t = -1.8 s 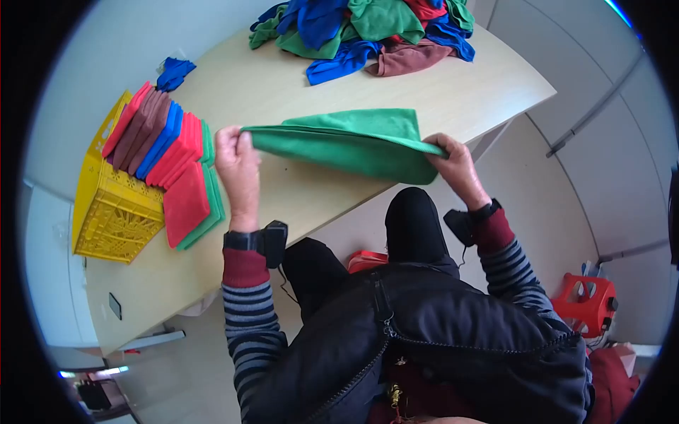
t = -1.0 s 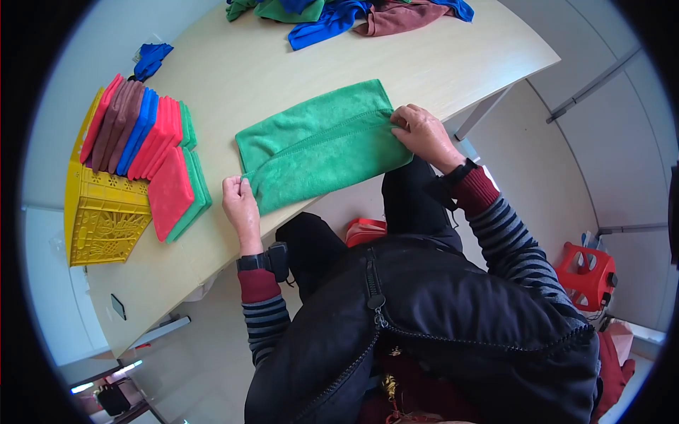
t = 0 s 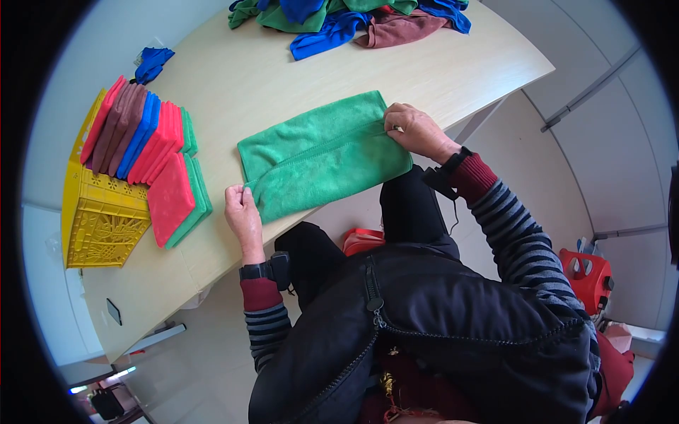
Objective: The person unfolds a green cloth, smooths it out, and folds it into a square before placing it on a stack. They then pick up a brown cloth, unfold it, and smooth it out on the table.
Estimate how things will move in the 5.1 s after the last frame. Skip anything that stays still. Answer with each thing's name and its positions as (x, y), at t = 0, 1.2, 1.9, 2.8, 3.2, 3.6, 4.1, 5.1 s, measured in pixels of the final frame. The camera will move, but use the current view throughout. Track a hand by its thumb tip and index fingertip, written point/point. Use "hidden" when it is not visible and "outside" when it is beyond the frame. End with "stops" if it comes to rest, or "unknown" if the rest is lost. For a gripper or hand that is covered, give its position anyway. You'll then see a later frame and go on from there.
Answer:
green cloth: (321, 157) (298, 120) (270, 102) (301, 141) (301, 141) (301, 141) (302, 150) (306, 145)
left hand: (245, 188)/(244, 190) (95, 136)/(98, 127) (203, 185)/(202, 179) (258, 183)/(255, 173) (255, 144)/(245, 127) (247, 135)/(235, 119) (310, 215)/(302, 192) (231, 128)/(225, 129)
right hand: (393, 130)/(391, 128) outside (381, 74)/(374, 69) (324, 170)/(318, 157) (301, 231)/(276, 208) (328, 231)/(312, 212) (343, 200)/(326, 178) (313, 206)/(302, 186)

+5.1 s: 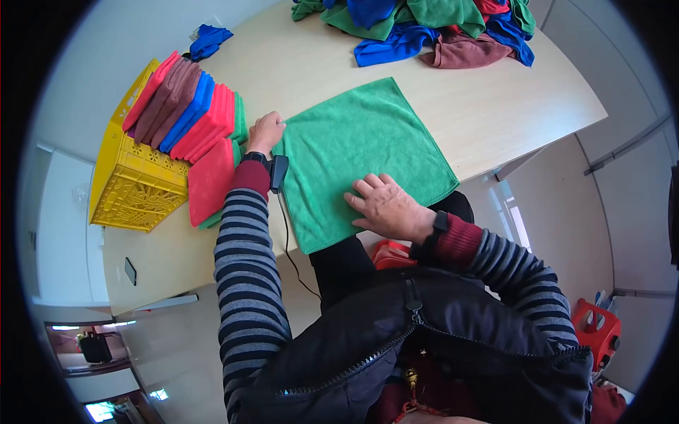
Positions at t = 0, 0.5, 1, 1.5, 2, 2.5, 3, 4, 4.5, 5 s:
left hand: (285, 124)/(279, 123) (316, 108)/(310, 110) (329, 97)/(322, 99) (351, 93)/(343, 93) (371, 82)/(361, 81) (388, 79)/(377, 76) (387, 77)/(379, 67) (347, 205)/(325, 179) (333, 207)/(312, 182) (323, 196)/(309, 172)
right hand: (358, 222)/(351, 200) (365, 218)/(357, 196) (366, 225)/(350, 194) (369, 225)/(355, 193) (382, 205)/(376, 175) (405, 181)/(405, 149) (409, 175)/(411, 143) (412, 175)/(408, 148) (413, 180)/(410, 152) (406, 169)/(402, 145)

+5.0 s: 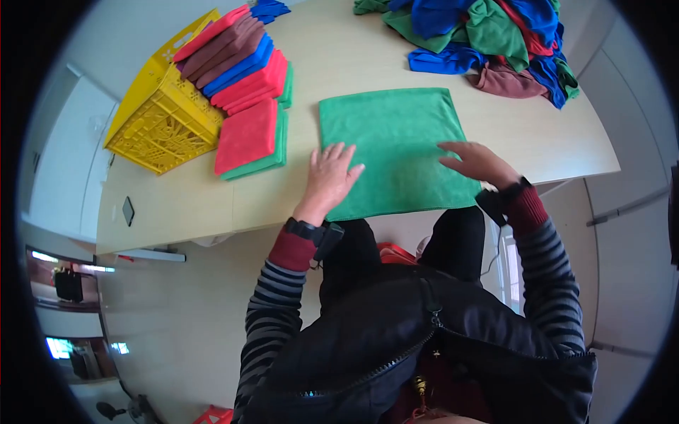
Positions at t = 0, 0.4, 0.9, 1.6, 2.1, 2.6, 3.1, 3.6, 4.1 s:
left hand: (361, 171)/(352, 147) (367, 113)/(361, 95) (360, 110)/(348, 93) (376, 156)/(363, 130) (361, 168)/(348, 144) (360, 157)/(348, 132) (352, 146)/(339, 124) (368, 115)/(354, 98) (354, 107)/(338, 95)
right hand: (443, 164)/(441, 144) (370, 117)/(371, 95) (411, 103)/(418, 86) (399, 159)/(409, 130) (435, 159)/(449, 136) (448, 142)/(463, 119) (442, 133)/(455, 111) (424, 113)/(433, 92) unknown

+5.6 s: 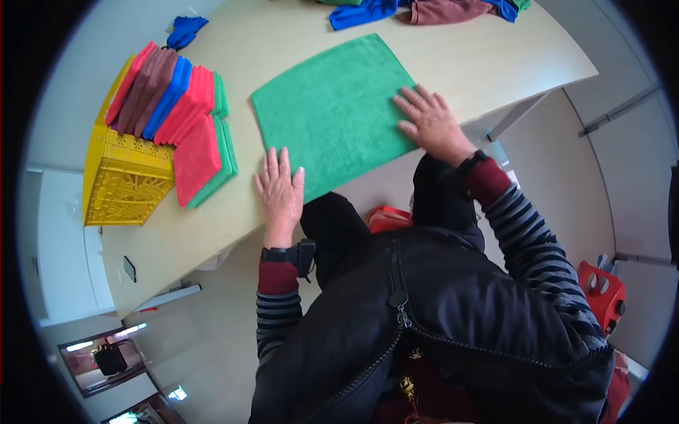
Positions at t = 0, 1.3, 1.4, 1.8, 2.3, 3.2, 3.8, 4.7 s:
green cloth: (334, 114) (343, 132) (344, 140) (338, 118) (336, 118) (340, 122) stops
left hand: (301, 170)/(281, 149) (287, 220)/(286, 215) (282, 219)/(280, 215) (258, 126)/(252, 130) (266, 148)/(249, 137) (268, 175)/(251, 160) (270, 180)/(251, 164) (325, 164)/(315, 137)
right hand: (400, 128)/(398, 99) (444, 150)/(431, 138) (447, 147)/(435, 138) (380, 64)/(386, 68) (399, 76)/(403, 69) (424, 109)/(414, 93) (424, 108)/(417, 91) (414, 98)/(414, 84)

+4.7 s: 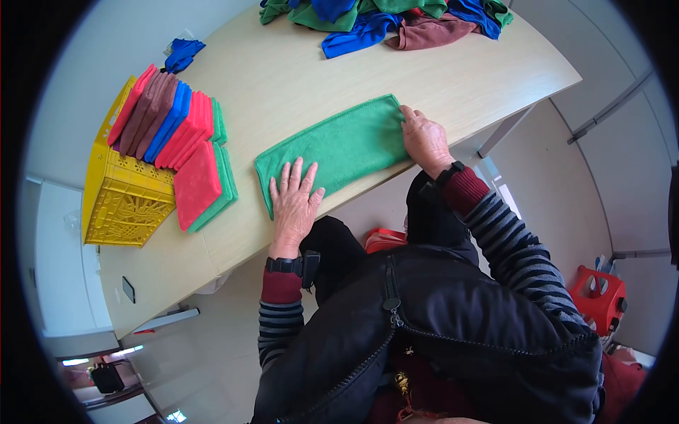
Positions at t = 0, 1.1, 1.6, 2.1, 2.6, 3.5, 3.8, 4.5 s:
green cloth: (336, 152) (338, 155) (338, 155) (338, 155) (338, 155) (338, 155) (337, 154) (324, 171)
left hand: (323, 189)/(312, 164) (329, 171)/(317, 145) (288, 174)/(271, 157) (360, 192)/(358, 171) (370, 189)/(372, 165) (277, 186)/(263, 191) (280, 179)/(277, 178) (257, 202)/(259, 191)
right hand: (404, 123)/(404, 110) (357, 150)/(356, 123) (382, 128)/(380, 104) (356, 157)/(351, 131) (356, 150)/(354, 127) (342, 175)/(337, 141) (331, 198)/(329, 159) (315, 174)/(312, 144)

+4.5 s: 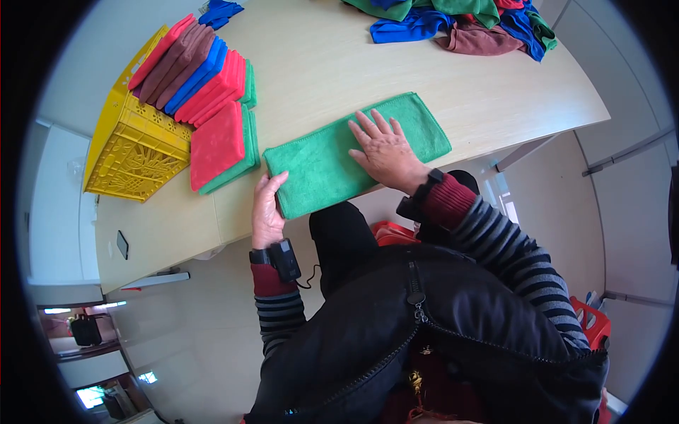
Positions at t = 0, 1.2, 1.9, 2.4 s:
green cloth: (355, 154) (389, 137) (400, 135) (397, 133)
left hand: (283, 173)/(286, 162) (413, 112)/(397, 80) (395, 153)/(391, 129) (399, 173)/(389, 136)
right hand: (351, 154)/(352, 123) (392, 211)/(389, 197) (395, 210)/(387, 185) (376, 147)/(376, 120)

